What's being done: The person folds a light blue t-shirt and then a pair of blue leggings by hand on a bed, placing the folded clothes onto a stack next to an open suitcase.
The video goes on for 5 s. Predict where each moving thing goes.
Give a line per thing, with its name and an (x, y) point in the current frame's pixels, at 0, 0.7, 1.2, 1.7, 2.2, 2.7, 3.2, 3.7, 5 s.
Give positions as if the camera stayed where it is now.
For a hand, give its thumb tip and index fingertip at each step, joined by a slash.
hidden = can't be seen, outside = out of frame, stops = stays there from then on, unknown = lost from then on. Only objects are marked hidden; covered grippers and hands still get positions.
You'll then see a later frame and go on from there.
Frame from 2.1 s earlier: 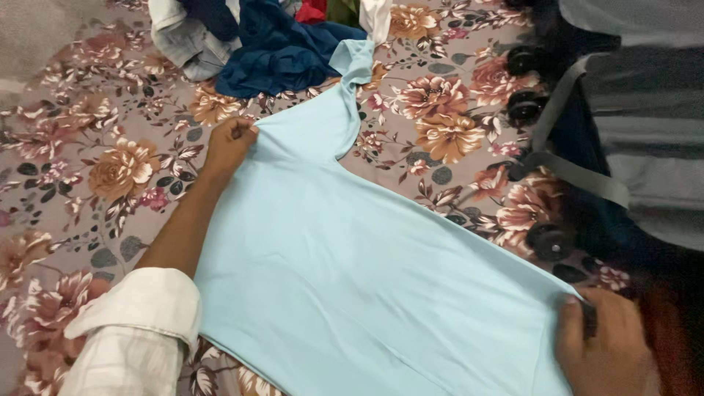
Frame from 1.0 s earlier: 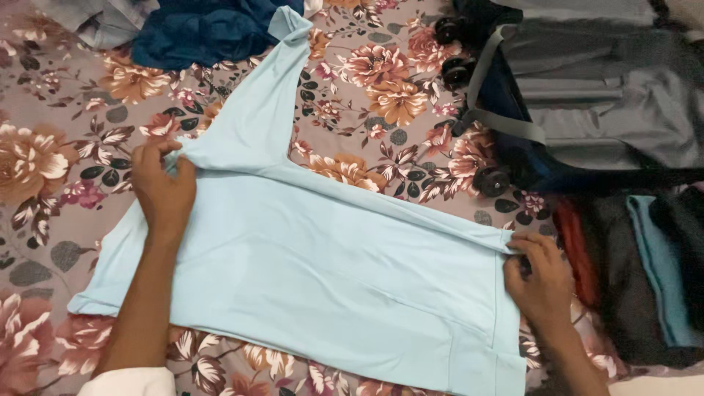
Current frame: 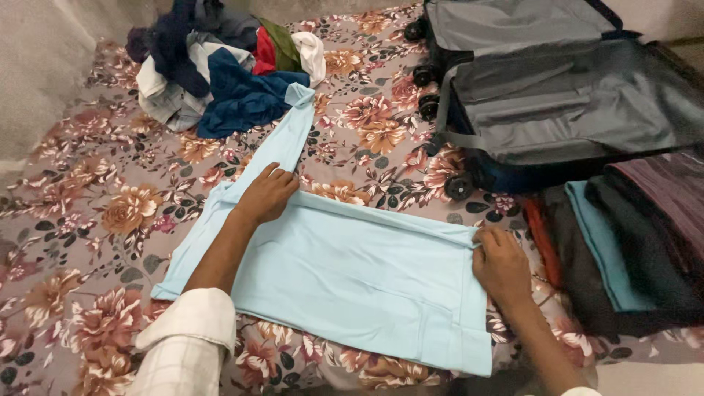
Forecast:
left hand: (283, 193)/(293, 185) (310, 155)/(300, 142) (271, 113)/(270, 117) (176, 220)/(179, 224) (222, 245)/(206, 240) (187, 179)/(189, 184) outside/(109, 385) (173, 355)/(150, 348) (217, 248)/(198, 249)

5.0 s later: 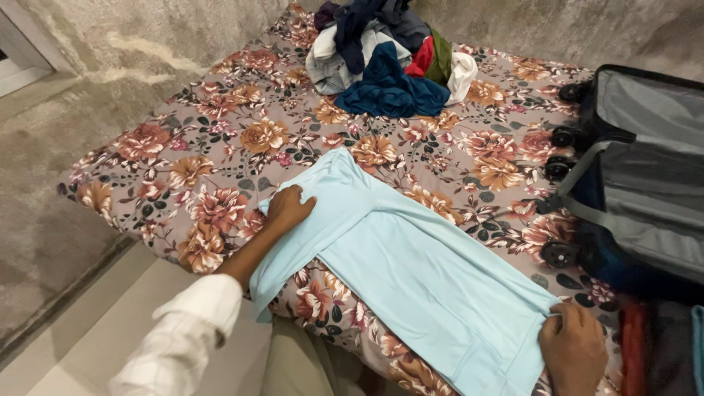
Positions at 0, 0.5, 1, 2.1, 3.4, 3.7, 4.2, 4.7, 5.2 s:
light blue long-sleeved shirt: (409, 264) (397, 264) (386, 256) (379, 243) (387, 250) (384, 240) (383, 242) (384, 242) (374, 258)
left hand: (315, 201)/(299, 195) (337, 169)/(326, 174) (331, 155)/(323, 158) (337, 153)/(330, 151) (338, 148)/(333, 151) (343, 144)/(338, 146) (339, 144)/(334, 149) (337, 147)/(336, 144) (340, 160)/(339, 153)
right hand: (557, 316)/(555, 312) (549, 315)/(553, 306) (553, 314)/(557, 304) (397, 196)/(403, 188) (399, 187)/(404, 187) (388, 192)/(395, 190) (393, 183)/(397, 183) (393, 191)/(397, 189) (396, 196)/(401, 194)

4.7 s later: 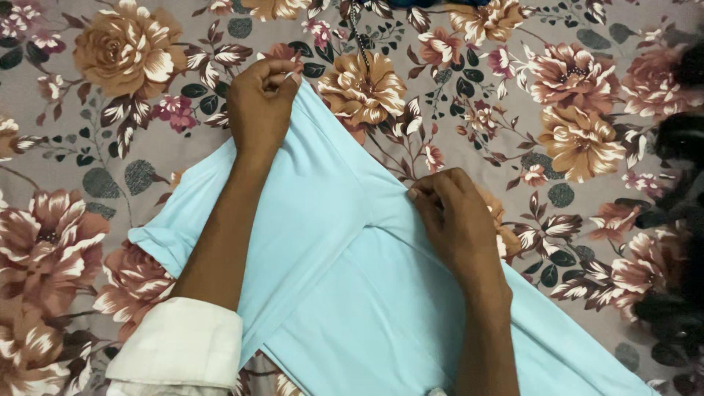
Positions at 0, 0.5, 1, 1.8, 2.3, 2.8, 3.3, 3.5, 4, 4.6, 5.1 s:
light blue long-sleeved shirt: (391, 297) (353, 316) (351, 291) (353, 298) (398, 323) (398, 323) (398, 337) stops
left hand: (297, 76)/(294, 66) (306, 103)/(302, 87) (411, 171)/(406, 118) (367, 207)/(351, 173) (414, 291)/(421, 254) (409, 278)/(416, 260) (410, 278)/(415, 272) (412, 279)/(416, 272) (412, 285)/(414, 277) (401, 271)/(405, 265) (398, 265)/(402, 260)
right hand: (411, 196)/(419, 189) (416, 202)/(425, 197) (418, 202)/(428, 196) (418, 287)/(437, 253) outside outside outside outside outside outside outside

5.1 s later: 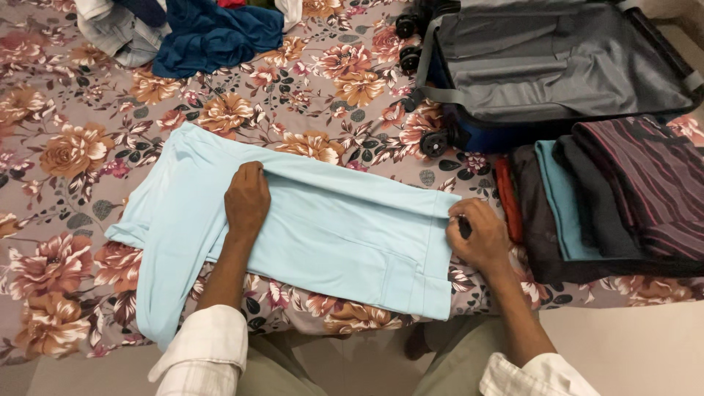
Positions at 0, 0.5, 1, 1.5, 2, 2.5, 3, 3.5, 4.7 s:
light blue long-sleeved shirt: (295, 222) (300, 227) (300, 224) (295, 217) (301, 223) (296, 219) (299, 224) (301, 223) (262, 248)
left hand: (260, 173)/(260, 168) (258, 172)/(248, 156) (265, 175)/(241, 153) (369, 194)/(351, 158) (322, 189)/(296, 157) (288, 176)/(260, 148) (279, 179)/(252, 157) (134, 293)/(114, 289) (100, 365)/(89, 355)
right hand: (455, 221)/(454, 214) (455, 207)/(463, 191) (468, 204)/(466, 197) (464, 201)/(463, 192) (461, 202)/(463, 193) (462, 203)/(465, 195) (441, 214)/(446, 198) (446, 203)/(452, 196) (303, 283)/(297, 250)

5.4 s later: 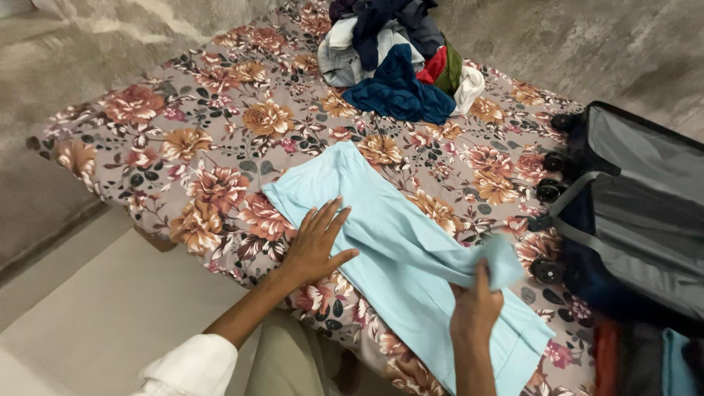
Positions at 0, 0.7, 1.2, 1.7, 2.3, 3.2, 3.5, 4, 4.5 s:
light blue long-sleeved shirt: (394, 253) (395, 252) (406, 263) (400, 262) (401, 263) (400, 262) (403, 262) (405, 264) (401, 256)
left hand: (357, 252)/(347, 207) (354, 250)/(343, 216) (355, 250)/(345, 219) (355, 249)/(346, 217) (355, 248)/(346, 217) (372, 219)/(370, 218) (369, 221)/(366, 220) (366, 226)/(370, 207) (364, 223)/(365, 216)
right hand: (479, 265)/(472, 257) (532, 314)/(534, 306) (559, 330)/(558, 322) (541, 320)/(530, 314) (557, 327)/(555, 320) (546, 333)/(554, 333) (547, 332)/(555, 332) (557, 338)/(569, 338) (427, 287)/(437, 271)

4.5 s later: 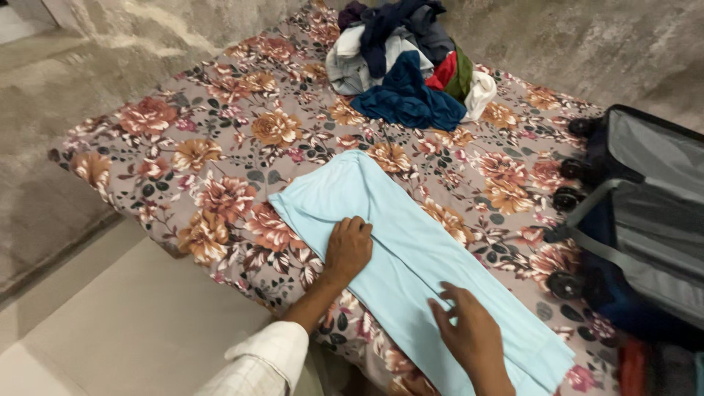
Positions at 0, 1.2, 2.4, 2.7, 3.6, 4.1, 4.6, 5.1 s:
light blue long-sleeved shirt: (407, 270) (395, 260) (389, 250) (382, 254) (379, 253) (379, 256) (383, 258) (383, 261)
left hand: (368, 237)/(368, 230) (377, 170)/(371, 164) (400, 193)/(381, 165) (400, 189)/(383, 163) (410, 210)/(398, 180) stops
right hand: (433, 303)/(444, 285) (372, 228)/(380, 221) (368, 222)/(372, 218) (373, 223)/(377, 218) (391, 218)/(415, 206) (472, 294)/(507, 282) (513, 317)/(531, 300) (540, 319)/(551, 309)

